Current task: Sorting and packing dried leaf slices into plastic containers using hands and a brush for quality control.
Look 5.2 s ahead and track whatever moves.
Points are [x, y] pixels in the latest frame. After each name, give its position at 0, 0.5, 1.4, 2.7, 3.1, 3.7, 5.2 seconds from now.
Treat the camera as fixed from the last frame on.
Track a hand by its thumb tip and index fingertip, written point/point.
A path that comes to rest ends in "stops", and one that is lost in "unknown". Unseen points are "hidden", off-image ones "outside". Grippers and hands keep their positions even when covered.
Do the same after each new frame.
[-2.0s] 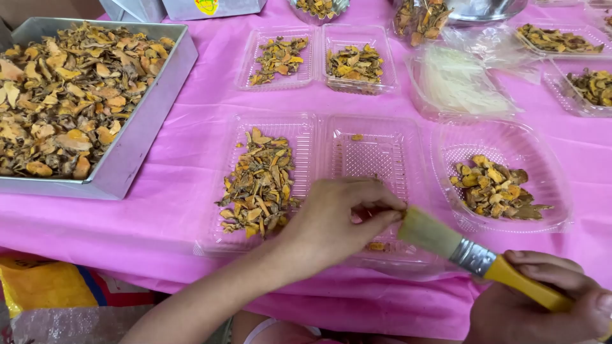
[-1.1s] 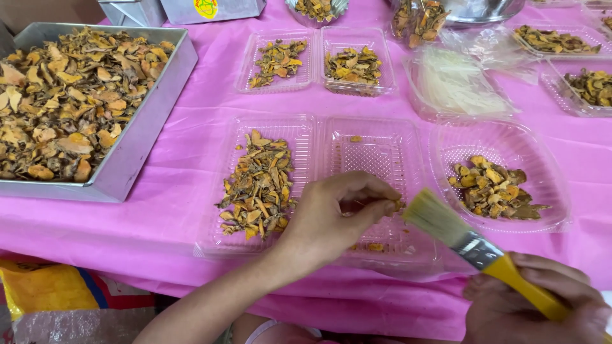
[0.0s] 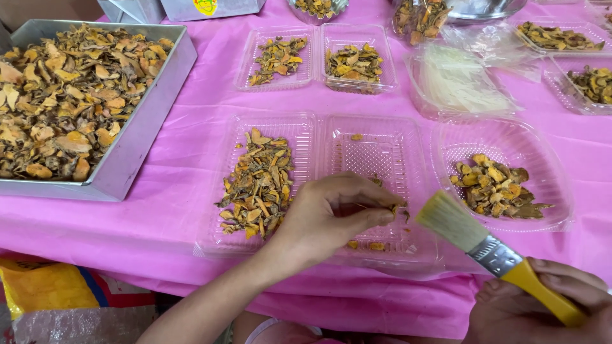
yellow-handled paintbrush: [508, 264] [464, 279] [464, 286] hidden [493, 281] [479, 277] [481, 283]
dried turmeric slice: [399, 210] [392, 215] [432, 196] hidden hidden hidden hidden
left hand: [392, 217]/[397, 201] [385, 220]/[392, 204] [429, 203]/[441, 191] [333, 222]/[349, 205] [326, 197]/[345, 207] [326, 204]/[344, 216] [330, 203]/[350, 215]
right hand: [534, 259]/[553, 282] [554, 299]/[500, 290] [587, 336]/[500, 296] unknown

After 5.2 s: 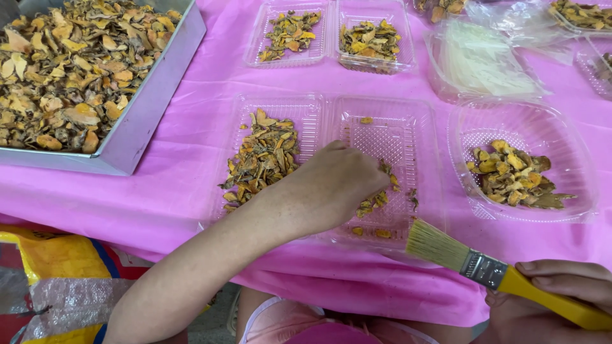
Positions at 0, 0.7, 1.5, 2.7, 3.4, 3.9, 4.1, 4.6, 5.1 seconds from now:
yellow-handled paintbrush: [497, 274] [500, 275] [500, 274] [503, 261] [483, 281] [483, 274] [521, 263] [500, 280] [507, 264]
left hand: [343, 186]/[363, 199] [356, 196]/[366, 206] [371, 184]/[376, 196] [413, 209]/[420, 195] [411, 207]/[419, 196] [406, 209]/[421, 196] [417, 218]/[419, 202] [410, 213]/[419, 201] [407, 205]/[426, 193]
right hand: outside/[545, 291] outside/[549, 292] outside/[550, 290] outside/[546, 283] [501, 260]/[534, 292] [569, 297]/[532, 279] [597, 341]/[552, 286] [594, 327]/[545, 292] outside/[552, 284]

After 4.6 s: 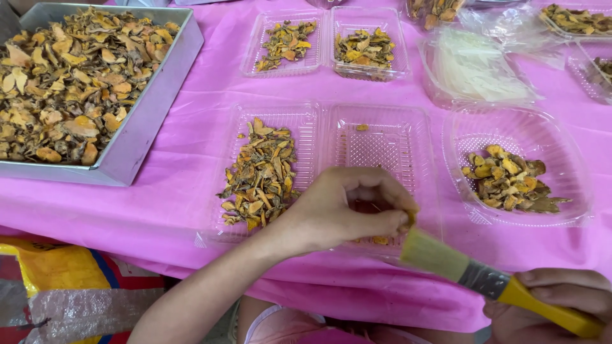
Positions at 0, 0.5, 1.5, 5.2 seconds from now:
yellow-handled paintbrush: [497, 285] [503, 269] [505, 286] hidden
dried turmeric slice: [410, 219] [412, 213] [430, 214] hidden
left hand: [404, 221]/[412, 209] [401, 212]/[419, 201] [423, 226]/[433, 205] [378, 204]/[380, 205]
right hand: [590, 332]/[542, 296] outside/[548, 288] [565, 335]/[531, 294] unknown

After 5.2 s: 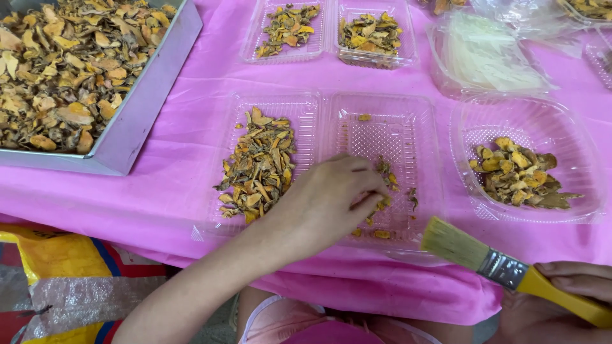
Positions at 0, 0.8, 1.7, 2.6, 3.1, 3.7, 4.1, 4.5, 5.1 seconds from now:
yellow-handled paintbrush: hidden [471, 264] [492, 268] [497, 261] [477, 255] [473, 261] [495, 270] [452, 264] [481, 257]
dried turmeric slice: hidden [400, 193] [407, 195] [412, 206] [402, 193] [399, 190] [405, 196] [399, 191] hidden
left hand: [379, 198]/[381, 198] [398, 197]/[406, 194] [394, 200]/[404, 195] [401, 210]/[409, 206] [394, 196]/[403, 192] [392, 199]/[394, 184] [395, 199]/[396, 187] [391, 198]/[400, 189] [552, 148]/[564, 152]

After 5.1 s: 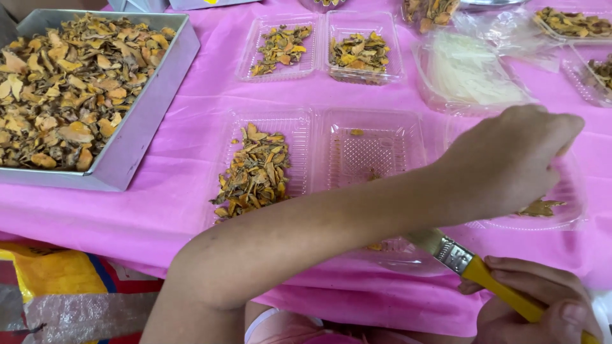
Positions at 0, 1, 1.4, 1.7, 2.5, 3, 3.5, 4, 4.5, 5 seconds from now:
yellow-handled paintbrush: [466, 263] [480, 258] [482, 250] [480, 250] [477, 249] [470, 270] [450, 277] [452, 282] [448, 274] [445, 281]
dried turmeric slice: hidden hidden hidden hidden hidden [380, 221] [369, 231] [369, 229] [373, 222] [384, 219]
left hand: [526, 157]/[535, 161] [376, 202]/[381, 195] [379, 192]/[389, 183] [370, 181]/[382, 187] [386, 185]/[385, 190] [375, 225]/[380, 216] [364, 239]/[366, 227] [365, 236]/[367, 222] [371, 229]/[375, 217] [377, 227]/[385, 218]
right hand: [581, 300]/[496, 284] [592, 302]/[516, 275] [593, 290]/[519, 264] [589, 288]/[519, 267] [581, 281]/[516, 270] [483, 279]/[516, 272] [523, 321]/[481, 286] [464, 318]/[500, 288] [535, 316]/[509, 280] [545, 312]/[486, 290]

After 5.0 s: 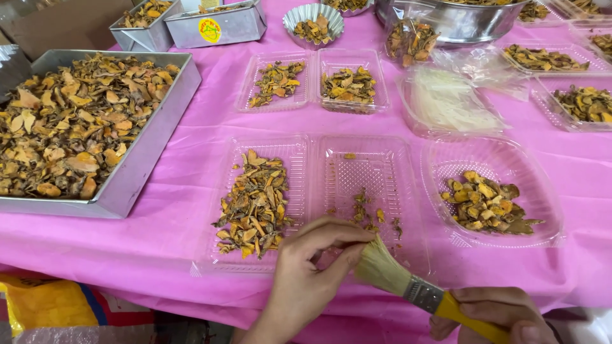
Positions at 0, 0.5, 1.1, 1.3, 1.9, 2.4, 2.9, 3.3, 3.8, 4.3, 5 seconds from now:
yellow-handled paintbrush: [436, 300] [505, 291] [488, 294] [497, 299] [500, 304] [501, 297] [492, 294] [490, 295] [489, 294] [477, 286] [470, 275]
dried turmeric slice: [373, 240] [418, 226] [416, 238] [420, 243] hidden hidden hidden hidden hidden hidden hidden
left hand: [367, 248]/[374, 239] [407, 227]/[421, 228] [409, 243]/[423, 235] [413, 247]/[428, 237] [478, 172]/[485, 170] [356, 257]/[359, 241] [358, 239]/[366, 234] [360, 244]/[356, 240] [364, 238]/[353, 237] [372, 237]/[370, 236] [381, 234]/[382, 229]
right hand: [530, 327]/[475, 308] [600, 331]/[543, 312] [590, 330]/[528, 306] [604, 343]/[541, 312] [610, 340]/[544, 321] [601, 331]/[543, 309] [589, 320]/[531, 309] [585, 319]/[530, 309] [581, 311]/[528, 307] [564, 305]/[510, 298] [536, 317]/[483, 289]

